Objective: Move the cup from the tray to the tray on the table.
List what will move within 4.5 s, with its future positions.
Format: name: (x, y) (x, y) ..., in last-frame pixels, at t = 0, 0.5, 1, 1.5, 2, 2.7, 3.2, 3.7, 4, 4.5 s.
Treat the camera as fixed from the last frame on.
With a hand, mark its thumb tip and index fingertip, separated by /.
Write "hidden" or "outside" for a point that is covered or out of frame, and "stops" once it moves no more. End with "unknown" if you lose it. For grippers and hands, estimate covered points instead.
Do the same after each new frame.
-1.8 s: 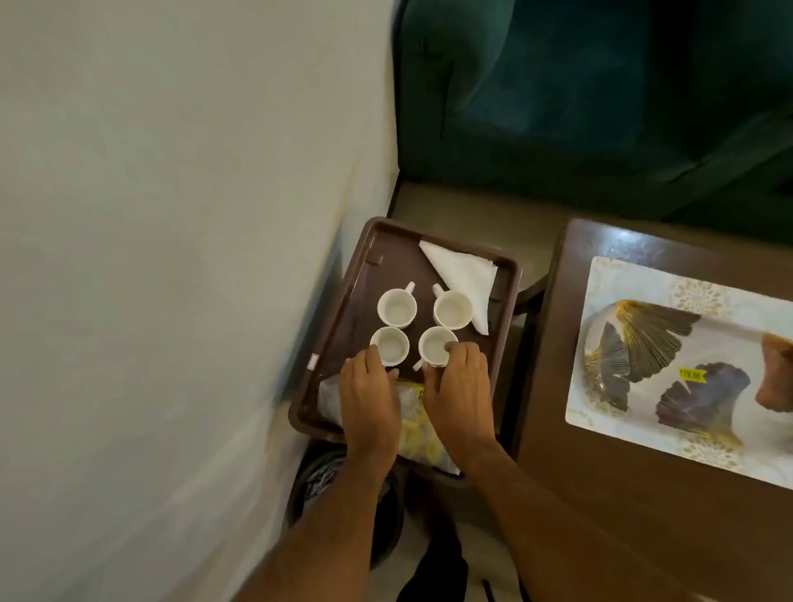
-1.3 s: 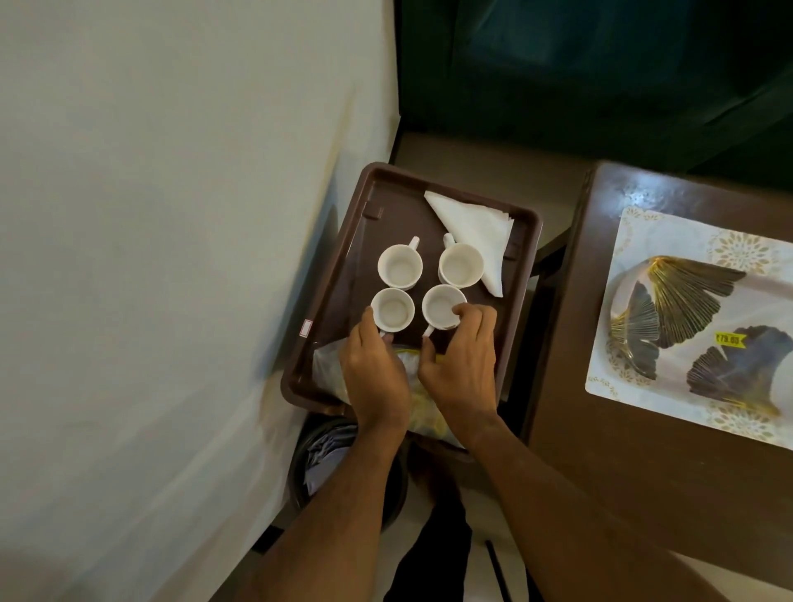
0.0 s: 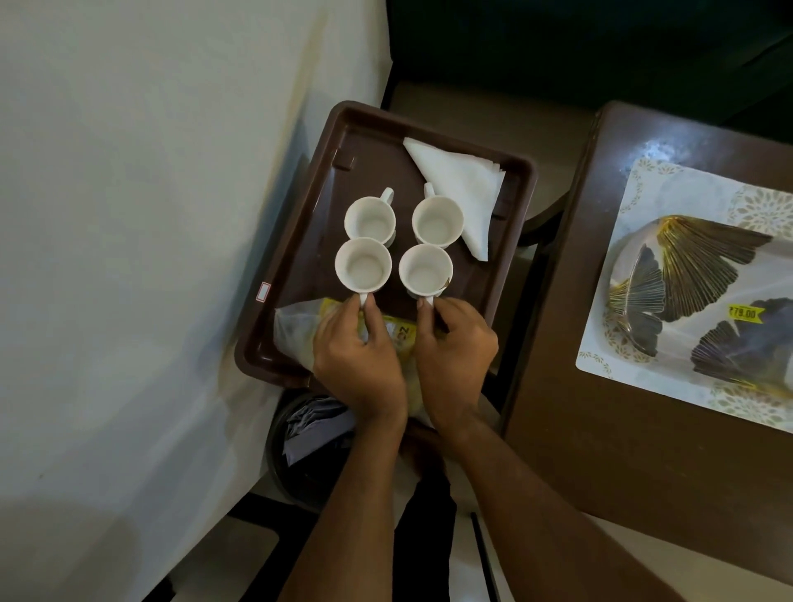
white patterned cup: (363, 266) (464, 255) (659, 286) (723, 322) (716, 325) (732, 328) stops
white patterned cup: (425, 271) (538, 253) (745, 305) outside outside outside stops
white patterned cup: (437, 221) (437, 221) (437, 221) (437, 221) (437, 221) (437, 221) (437, 221) (437, 221) (437, 221) (417, 225)
left hand: (361, 298)/(355, 294) (468, 293)/(467, 294) (682, 326)/(665, 320) (744, 358)/(739, 359) (737, 361)/(729, 362) (767, 364)/(738, 366) (699, 335)/(657, 287) (429, 231)/(400, 193) (377, 215)/(352, 183) (373, 221)/(372, 194)
right hand: (432, 303)/(427, 321) (547, 293)/(540, 296) (751, 345)/(743, 342) outside outside outside (734, 320)/(774, 296) (474, 232)/(506, 194) (402, 217)/(422, 178) (431, 202)/(430, 192)

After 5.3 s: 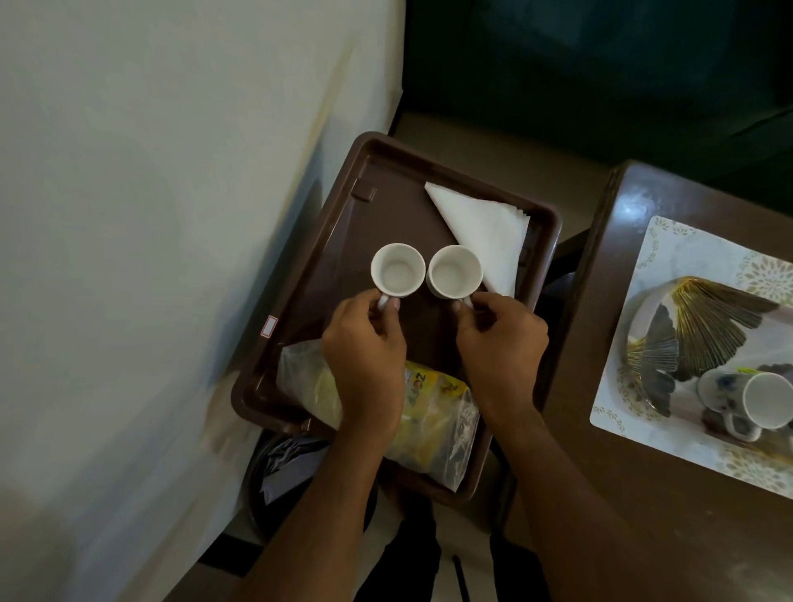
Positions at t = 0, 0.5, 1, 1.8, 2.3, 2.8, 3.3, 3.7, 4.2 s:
white patterned cup: (398, 269) (400, 273) (499, 265) outside (775, 335) (790, 333) (792, 343) (779, 340) (777, 340)
white patterned cup: (455, 272) (456, 271) (578, 269) outside outside outside outside stops
left hand: (388, 297)/(385, 292) (396, 298)/(396, 304) (498, 301)/(492, 298) (784, 342)/(760, 344) (754, 338)/(745, 328) (792, 354)/outside outside/(790, 305) (792, 365)/(785, 303) (787, 366)/(781, 302)
right hand: (461, 300)/(464, 298) (461, 299)/(458, 310) (587, 307)/(586, 301) outside outside outside outside outside outside

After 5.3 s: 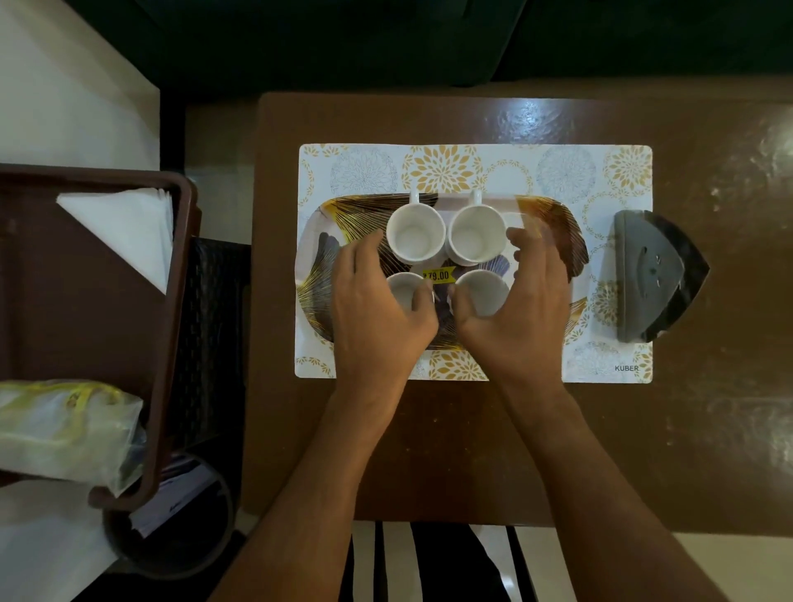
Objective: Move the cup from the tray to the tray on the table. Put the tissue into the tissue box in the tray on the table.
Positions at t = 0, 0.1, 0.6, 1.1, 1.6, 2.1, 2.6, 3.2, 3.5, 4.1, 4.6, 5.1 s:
folded white tissues: (129, 226) (129, 226) (129, 226) (129, 226) (129, 226) (129, 226) (129, 226) (120, 225) (103, 231) (113, 254) (217, 262) (405, 275)
left hand: (425, 280)/(379, 234) (428, 298)/(379, 251) (430, 318)/(394, 272) (429, 320)/(393, 270) (421, 313)/(365, 255) (218, 268)/(157, 223) (97, 248)/(70, 235) (108, 239)/(99, 225) (86, 233)/(71, 220) (57, 245)/(85, 235) (180, 252)/(189, 246) (373, 250)/(382, 244)
right hand: (462, 286)/(510, 236) (457, 301)/(510, 252) (459, 315)/(500, 275) (450, 317)/(494, 280) (446, 303)/(504, 260) (259, 271)/(295, 226) (125, 218)/(134, 187) (145, 226)/(149, 197) (137, 229)/(142, 191) (115, 232)/(127, 216) (213, 251)/(234, 213) (412, 267)/(426, 219)

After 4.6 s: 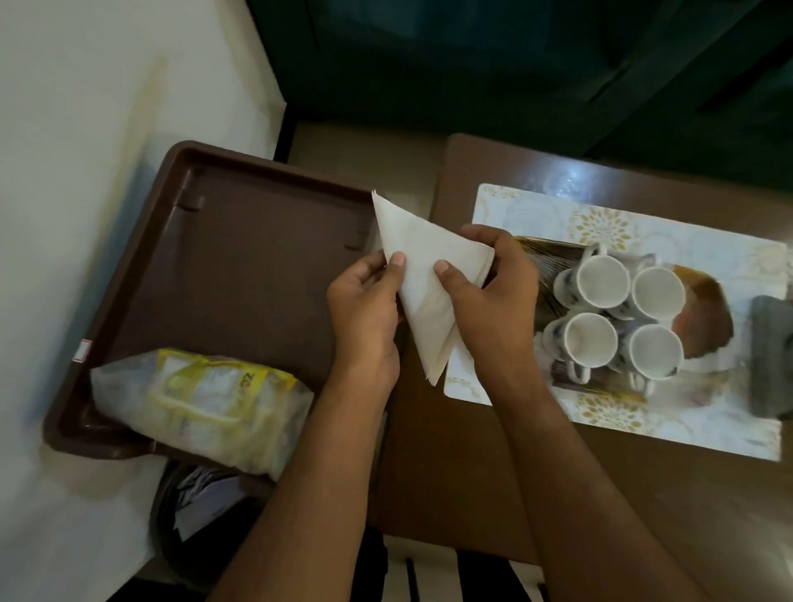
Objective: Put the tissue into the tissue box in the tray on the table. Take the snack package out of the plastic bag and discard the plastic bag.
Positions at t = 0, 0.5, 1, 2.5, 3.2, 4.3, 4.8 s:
folded white tissues: (428, 269) (615, 314) outside outside outside hidden hidden
yellow snack packet: (209, 401) (209, 401) (209, 401) (209, 401) (209, 401) (209, 401) (227, 398)
left hand: (399, 254)/(403, 250) (589, 286)/(592, 282) (777, 361)/(765, 325) outside/(769, 395) outside/(774, 364) (240, 394)/(214, 348) (208, 405)/(190, 364)
right hand: (442, 259)/(468, 229) (644, 308)/(666, 268) outside outside outside (285, 368)/(282, 323) (214, 393)/(243, 359)

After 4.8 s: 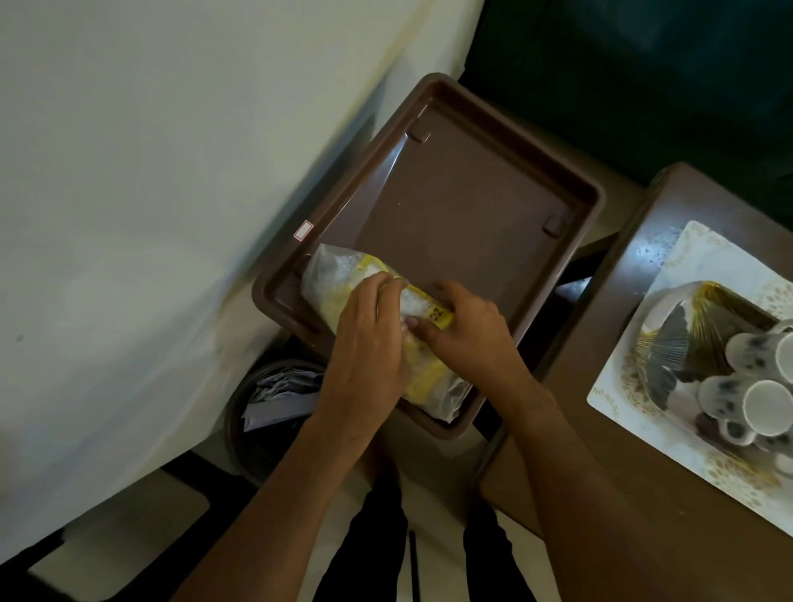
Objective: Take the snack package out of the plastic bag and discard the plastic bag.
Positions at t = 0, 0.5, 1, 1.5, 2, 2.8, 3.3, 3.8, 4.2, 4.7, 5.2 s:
clear plastic zip bag: (387, 330) (480, 220) (439, 273) (430, 271) (463, 270) (453, 254) (448, 255) (469, 247) (467, 262) (463, 272) (463, 282)
yellow snack packet: (390, 325) (479, 220) hidden hidden hidden (410, 241) (414, 251) (457, 226) (449, 236) (466, 212) (444, 187)
yellow snack packet: hidden hidden (437, 262) (425, 263) (449, 267) (412, 317) (452, 278) (482, 256) (491, 251) (476, 253) (469, 243)
left hand: (400, 325)/(401, 283) (430, 276)/(409, 258) (444, 273)/(437, 274) (394, 272)/(419, 268) (395, 279)/(382, 262) (363, 272)/(391, 255) (414, 336)/(414, 279) (414, 298)/(403, 255) (374, 249)/(416, 260) (423, 289)/(406, 249) (381, 249)/(365, 230)
right hand: (408, 317)/(430, 296) (502, 244)/(515, 243) (445, 323)/(430, 295) (464, 290)/(473, 282) (471, 294)/(501, 269) (531, 270)/(567, 236) (488, 283)/(460, 288) (481, 298)/(489, 279) (501, 308)/(512, 270) (511, 285)/(516, 272) (564, 255)/(558, 248)

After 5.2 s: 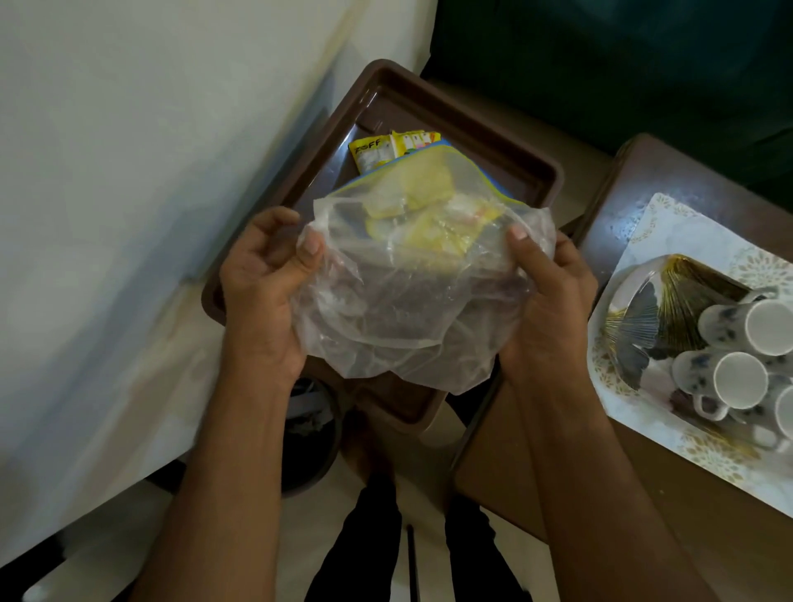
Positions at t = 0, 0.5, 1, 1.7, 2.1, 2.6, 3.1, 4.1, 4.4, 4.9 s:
clear plastic zip bag: (421, 271) (413, 252) (395, 286) (445, 266) (410, 283) (380, 305) (382, 322) (220, 417) (261, 433) (275, 433)
left hand: (319, 241)/(301, 223) (289, 265)/(285, 191) (293, 265)/(294, 267) (436, 323)/(422, 290) (403, 278)/(416, 270) (373, 308)/(353, 256) (388, 352)/(372, 314) (213, 432)/(198, 408) (255, 451)/(248, 438) (269, 458)/(260, 436)
right hand: (510, 234)/(509, 227) (554, 228)/(547, 213) (458, 281)/(492, 261) (483, 261)/(465, 231) (437, 288)/(455, 253) (411, 327)/(406, 272) (408, 322)/(399, 308) (237, 414)/(227, 400) (285, 428)/(278, 421) (303, 442)/(294, 428)

